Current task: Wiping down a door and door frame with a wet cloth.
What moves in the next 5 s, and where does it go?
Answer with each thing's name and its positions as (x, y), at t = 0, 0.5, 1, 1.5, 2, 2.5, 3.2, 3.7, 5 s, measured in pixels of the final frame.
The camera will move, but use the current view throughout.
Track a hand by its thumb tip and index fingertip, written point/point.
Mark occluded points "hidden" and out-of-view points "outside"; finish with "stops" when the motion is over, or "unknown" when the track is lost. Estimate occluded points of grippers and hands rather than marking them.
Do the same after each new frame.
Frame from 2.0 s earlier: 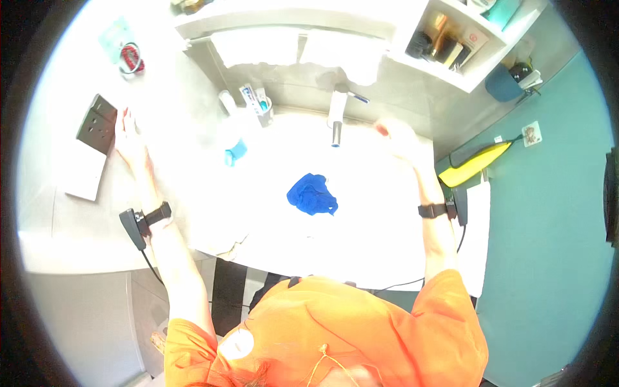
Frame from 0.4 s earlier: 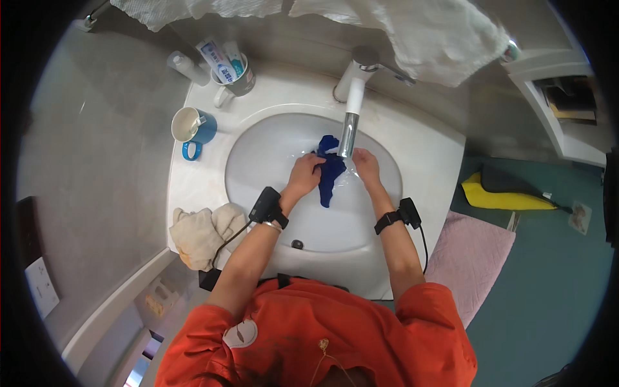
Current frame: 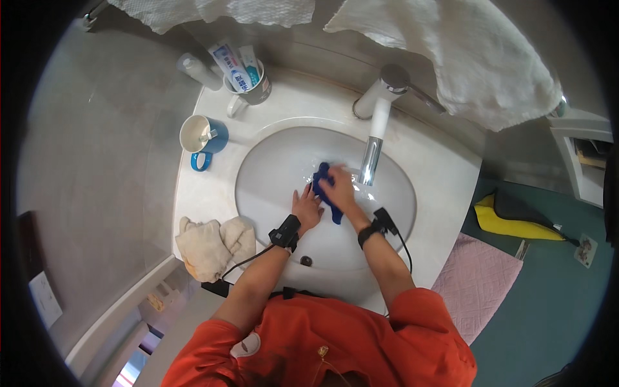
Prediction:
blue cloth: (325, 186) (328, 188) (341, 186) (328, 180) (341, 174) (328, 195) (323, 193) (315, 184) (339, 186)
left hand: (325, 211)/(322, 193) (322, 204)/(323, 193) (322, 206)/(322, 185) (322, 209)/(325, 191) (320, 185)/(312, 176) (327, 177)/(328, 182) (323, 177)/(329, 183) (316, 169)/(325, 173) (320, 173)/(317, 174)
right hand: (326, 182)/(334, 176) (329, 177)/(336, 175) (363, 172)/(375, 169) (332, 175)/(338, 172) (359, 176)/(368, 176) (335, 181)/(338, 183) (326, 177)/(332, 182) (308, 192)/(315, 184) (362, 171)/(367, 170)

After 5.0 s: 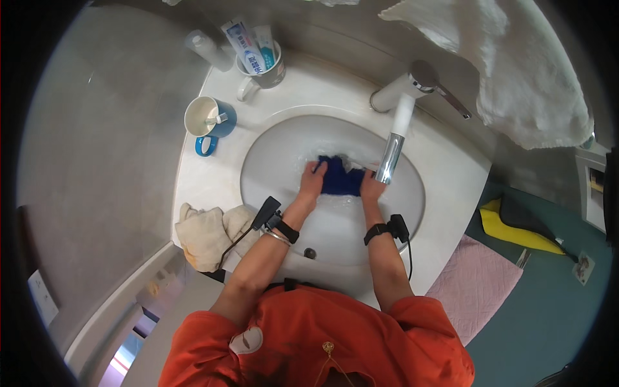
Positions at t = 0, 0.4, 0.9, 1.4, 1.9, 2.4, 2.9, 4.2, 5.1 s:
blue cloth: (339, 178) (314, 180) (332, 181) (318, 180) (335, 167) (334, 191) (323, 176) (336, 178) (346, 176)
left hand: (322, 164)/(317, 165) (318, 160)/(321, 163) (331, 165)/(333, 168) (322, 161)/(326, 161) (318, 167)/(306, 158) (338, 175)/(338, 177) (315, 162)/(319, 168) (333, 168)/(324, 169) (330, 172)/(316, 165)
right hand: (363, 164)/(368, 163) (309, 193)/(317, 180) (335, 172)/(339, 173) (305, 191)/(314, 184) (360, 168)/(365, 172) (346, 167)/(347, 175) (312, 185)/(316, 181) (360, 167)/(362, 168) (360, 171)/(367, 172)

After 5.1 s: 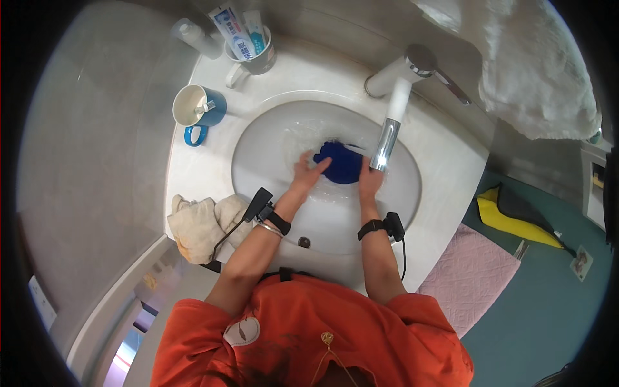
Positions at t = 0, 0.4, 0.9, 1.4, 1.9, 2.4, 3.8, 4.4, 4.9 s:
blue cloth: (339, 163) (309, 175) (332, 161) (319, 172) (321, 160) (333, 170) (324, 174) (319, 170) (340, 164)
left hand: (323, 159)/(309, 152) (305, 150)/(317, 160) (316, 158)/(300, 154) (313, 153)/(322, 160) (315, 149)/(311, 151) (329, 160)/(326, 160) (325, 154)/(333, 155) (322, 146)/(323, 153) (331, 157)/(319, 148)
right hand: (355, 157)/(361, 159) (288, 186)/(299, 181) (357, 155)/(365, 162) (311, 166)/(317, 168) (325, 164)/(329, 161) (343, 154)/(348, 158) (316, 167)/(325, 170) (313, 172)/(320, 169) (354, 156)/(360, 160)

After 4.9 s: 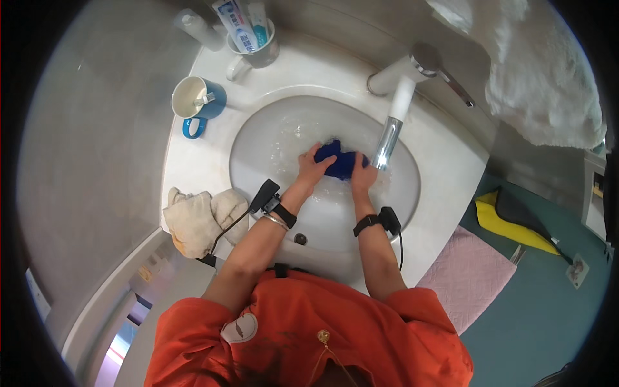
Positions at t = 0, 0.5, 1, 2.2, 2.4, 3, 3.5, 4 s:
blue cloth: (340, 162) (326, 162) (310, 163) (343, 156) (338, 162) (339, 206) (346, 212) (340, 206)
chrome faucet lever: (457, 88) (457, 88) (457, 88) (446, 79) (446, 85) (451, 91) stops
left hand: (332, 154)/(320, 145) (321, 147)/(325, 154) (302, 151)/(309, 154) (334, 149)/(343, 150) (329, 154)/(339, 157) (334, 191)/(345, 197) (330, 195)/(347, 208) (336, 192)/(331, 189)
right hand: (355, 154)/(361, 159) (345, 151)/(343, 147) (334, 161)/(334, 156) (427, 103)/(452, 80) (421, 102)/(453, 84) (355, 189)/(347, 175) (346, 201)/(344, 192) (354, 192)/(350, 196)

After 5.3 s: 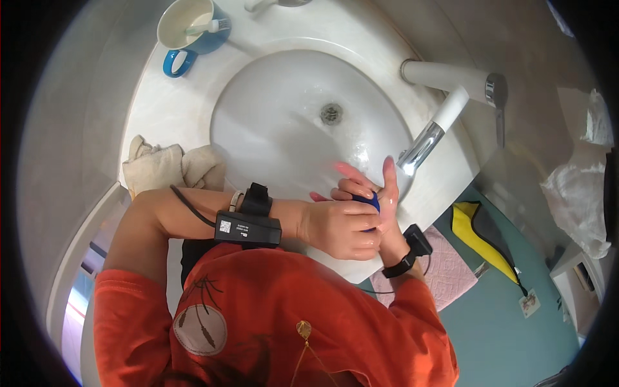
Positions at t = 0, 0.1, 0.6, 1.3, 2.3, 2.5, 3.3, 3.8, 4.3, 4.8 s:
blue cloth: (367, 202) (370, 213) (337, 226) (315, 204) (309, 200) (308, 200) (327, 184) (337, 202) hidden hidden
left hand: (365, 247)/(364, 240) (360, 256)/(363, 250) (335, 252)/(336, 247) (314, 228)/(315, 223) (313, 225)/(313, 220) (313, 225)/(313, 220) (334, 174)/(328, 173) (345, 186)/(343, 172) (363, 207)/(391, 170) (335, 187)/(344, 171)
right hand: (361, 170)/(332, 165) (363, 169)/(335, 173) (312, 189)/(296, 199) (302, 175)/(294, 183) (297, 171)/(295, 186) (297, 172)/(295, 186) (351, 165)/(320, 161) (363, 194)/(374, 175) (405, 203)/(379, 179) (305, 177)/(286, 172)

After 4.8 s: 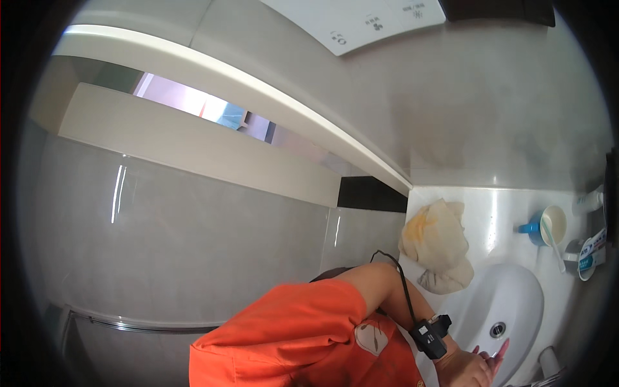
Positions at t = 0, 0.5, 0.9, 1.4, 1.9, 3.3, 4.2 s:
blue cloth: hidden hidden (441, 383) (441, 361) (472, 354) outside outside
left hand: (452, 361)/(466, 359) outside outside (426, 370)/(431, 371) (437, 380)/(448, 380) (474, 379)/outside outside
right hand: (479, 346)/(473, 331) (463, 363)/(459, 347) (450, 360)/(446, 350) (456, 342)/(454, 333) (480, 346)/(480, 338) outside outside

